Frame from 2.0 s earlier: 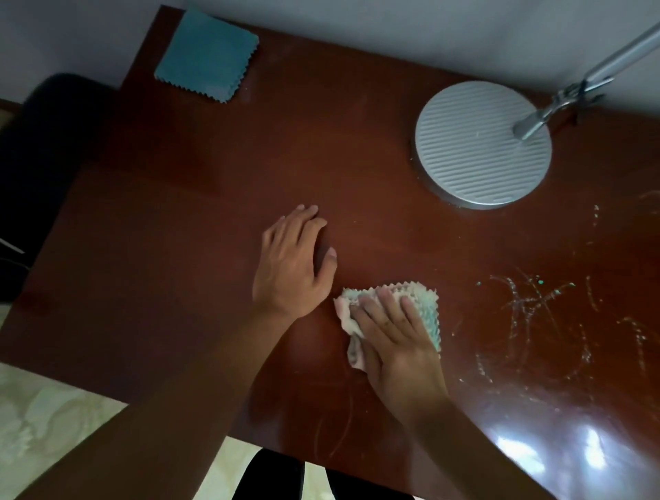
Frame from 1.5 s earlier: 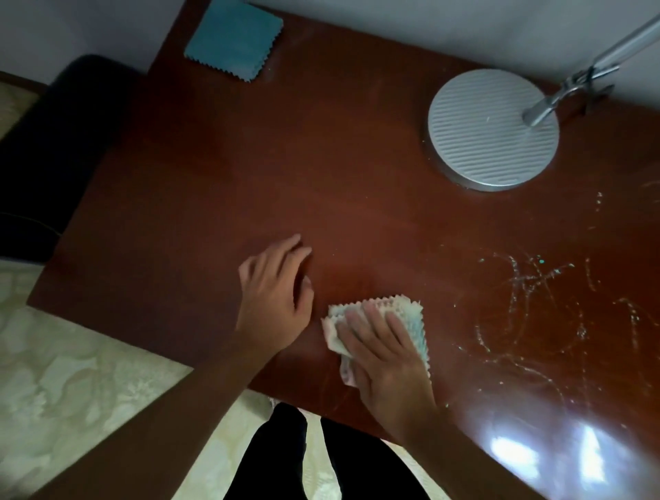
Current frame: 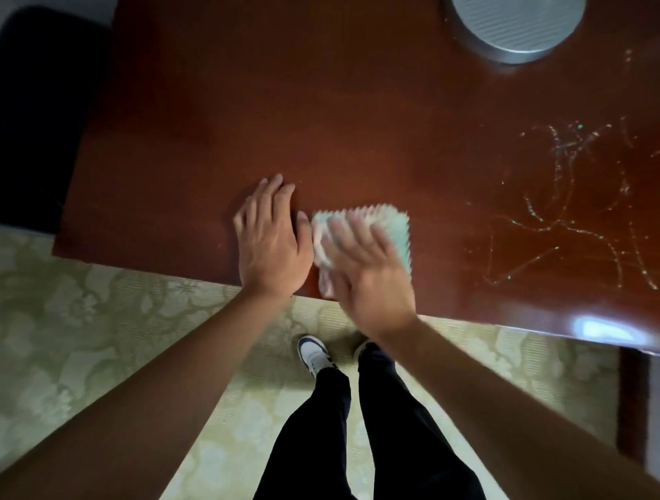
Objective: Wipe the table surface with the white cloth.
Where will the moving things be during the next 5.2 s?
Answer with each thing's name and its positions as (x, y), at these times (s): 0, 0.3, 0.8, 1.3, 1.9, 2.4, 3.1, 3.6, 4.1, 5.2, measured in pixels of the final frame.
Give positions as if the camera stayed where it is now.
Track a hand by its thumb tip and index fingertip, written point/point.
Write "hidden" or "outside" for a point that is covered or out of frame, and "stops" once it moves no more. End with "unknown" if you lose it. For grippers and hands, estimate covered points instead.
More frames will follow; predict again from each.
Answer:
white cloth with zigzag edges: (363, 247) (449, 186) (364, 200) (363, 172) (311, 149) (290, 109) (253, 256) (410, 133) (401, 26) (324, 102)
left hand: (297, 212)/(288, 188) (299, 214)/(289, 187) (301, 214)/(286, 189) (302, 210)/(286, 188) (285, 206)/(271, 185) (222, 241)/(220, 212) (193, 265)/(187, 241) (264, 194)/(258, 167) (275, 110)/(262, 96) (253, 131)/(251, 108)
right hand: (337, 262)/(332, 232) (419, 188)/(420, 163) (343, 222)/(330, 197) (346, 192)/(332, 164) (293, 166)/(278, 148) (258, 122)/(250, 98) (233, 282)/(219, 259) (387, 143)/(386, 119) (380, 30)/(375, 7) (300, 116)/(290, 102)

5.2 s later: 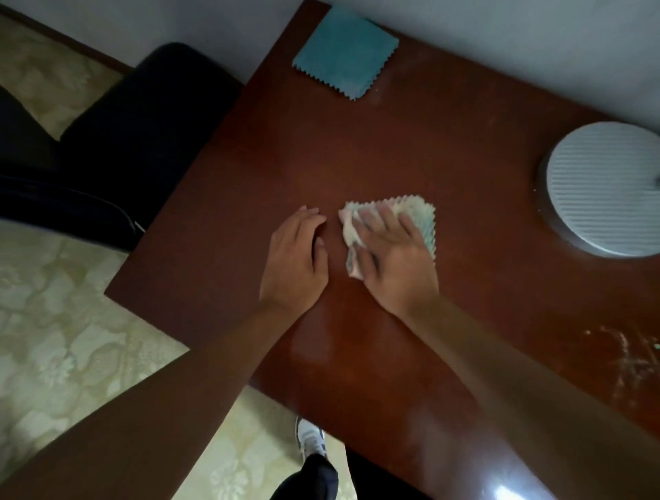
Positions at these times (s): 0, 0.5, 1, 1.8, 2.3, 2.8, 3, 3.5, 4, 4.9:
white cloth with zigzag edges: (390, 236) (344, 393) (487, 442) outside (598, 480) (572, 459) (528, 419) (529, 406) (582, 400) (446, 334)
left hand: (314, 241)/(320, 219) (290, 361)/(295, 337) (445, 411)/(448, 385) (531, 433)/(520, 431) (483, 374)/(487, 348) (475, 362)/(479, 336) (471, 360)/(480, 332) (486, 328)/(497, 298) (493, 330)/(501, 300) (388, 293)/(387, 257)
right hand: (362, 244)/(358, 223) (315, 406)/(309, 376) (457, 441)/(453, 406) outside/(563, 466) (560, 460)/(575, 435) (537, 439)/(549, 411) (499, 408)/(500, 377) (497, 396)/(500, 364) (548, 380)/(559, 355) (416, 332)/(416, 304)

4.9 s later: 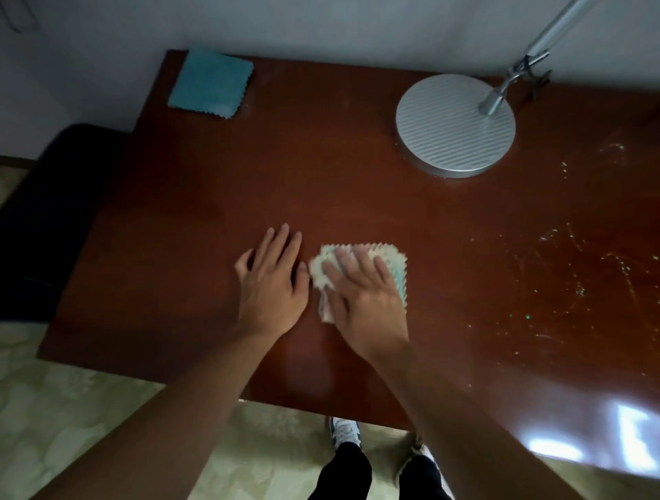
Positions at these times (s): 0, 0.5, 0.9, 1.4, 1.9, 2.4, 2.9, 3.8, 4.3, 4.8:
white cloth with zigzag edges: (360, 281) (361, 218) (345, 209) (383, 285) (492, 333) (499, 342) (463, 377) (542, 376) outside outside
left hand: (300, 264)/(294, 236) (304, 261)/(295, 238) (298, 263)/(290, 236) (299, 265)/(296, 239) (418, 287)/(422, 266) (419, 287)/(421, 270) (416, 287)/(419, 269) (448, 303)/(450, 272) (620, 362)/(619, 319) outside
right hand: (333, 288)/(329, 266) (334, 217)/(337, 196) (317, 208)/(318, 189) (356, 285)/(360, 262) (464, 326)/(466, 301) (473, 337)/(478, 310) (435, 368)/(439, 339) (520, 368)/(522, 335) (635, 391)/(639, 358) outside

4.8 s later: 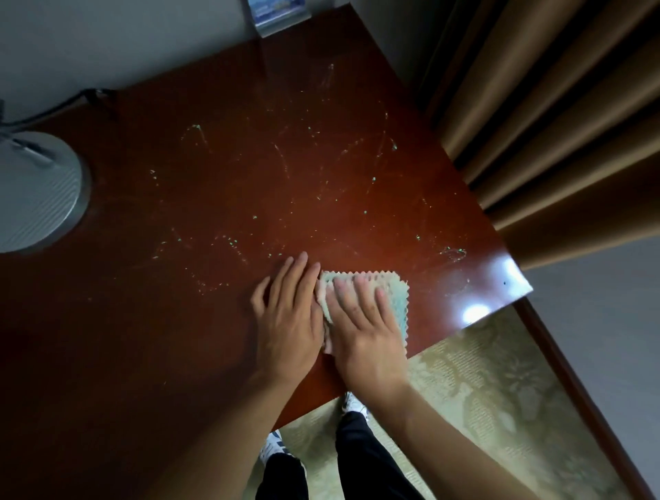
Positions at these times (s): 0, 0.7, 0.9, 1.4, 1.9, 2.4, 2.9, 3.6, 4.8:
white cloth with zigzag edges: (363, 312) (486, 235) (392, 292) (434, 232) (462, 198) (493, 265) (446, 287) (475, 251) (139, 407)
left hand: (311, 295)/(313, 265) (343, 285)/(345, 259) (339, 294)/(344, 258) (340, 288)/(342, 259) (341, 290)/(343, 261) (341, 290)/(341, 262) (341, 290)/(341, 262) (343, 289)/(342, 263) (67, 416)/(78, 387)
right hand: (337, 324)/(335, 289) (465, 232)/(474, 206) (360, 306)/(358, 277) (401, 233)/(403, 206) (448, 194)/(453, 175) (465, 263)/(469, 244) (421, 299)/(421, 273) (446, 253)/(457, 226) (93, 452)/(95, 398)

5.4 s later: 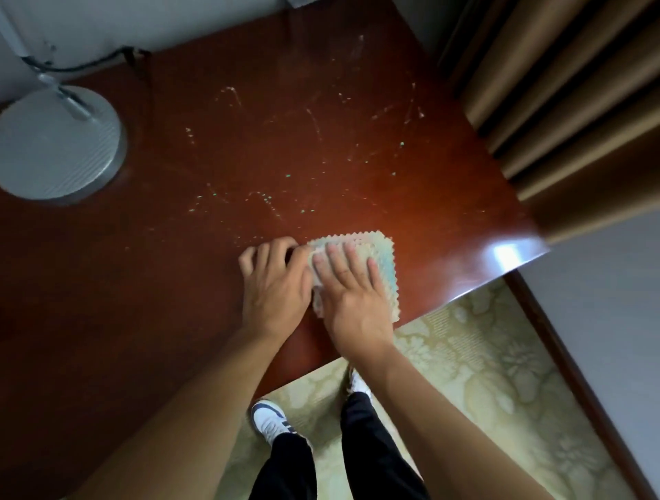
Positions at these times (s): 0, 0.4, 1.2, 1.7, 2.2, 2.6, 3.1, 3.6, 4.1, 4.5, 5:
white cloth with zigzag edges: (353, 277) (480, 249) (186, 341) (400, 263) (327, 273) (238, 301) (174, 297) (131, 341) (85, 278) (48, 285) outside
left hand: (299, 263)/(303, 252) (286, 270)/(290, 251) (110, 356)/(114, 320) (189, 324)/(203, 289) (120, 369)/(137, 321) (69, 417)/(77, 363) (47, 428)/(54, 386) (38, 435)/(52, 397) outside/(6, 390) outside outside
right hand: (321, 288)/(321, 256) (449, 241)/(458, 217) (146, 371)/(143, 330) (367, 265)/(371, 234) (289, 282)/(294, 248) (205, 317)/(205, 285) (142, 315)/(138, 283) (105, 367)/(97, 334) (52, 298)/(53, 269) (20, 306)/(10, 279) outside

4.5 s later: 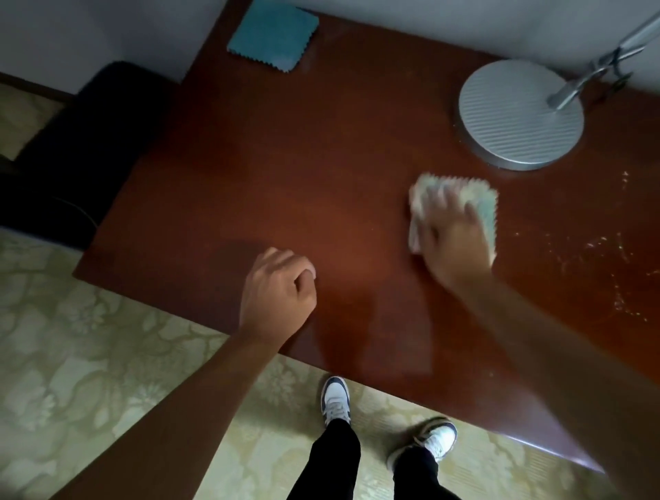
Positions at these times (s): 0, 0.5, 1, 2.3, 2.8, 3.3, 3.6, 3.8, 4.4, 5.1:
white cloth with zigzag edges: (454, 219) (367, 285) (258, 299) (459, 218) outside outside (653, 339) outside outside outside
left hand: (294, 275)/(307, 284) (243, 274)/(255, 286) (170, 286)/(189, 285) (386, 238)/(400, 247) (518, 279)/(536, 258) (521, 284)/(518, 267) outside outside outside outside
right hand: (424, 218)/(422, 190) (339, 304)/(329, 276) (241, 328)/(215, 304) (429, 223)/(424, 202) outside outside (604, 348)/(611, 308) outside outside outside

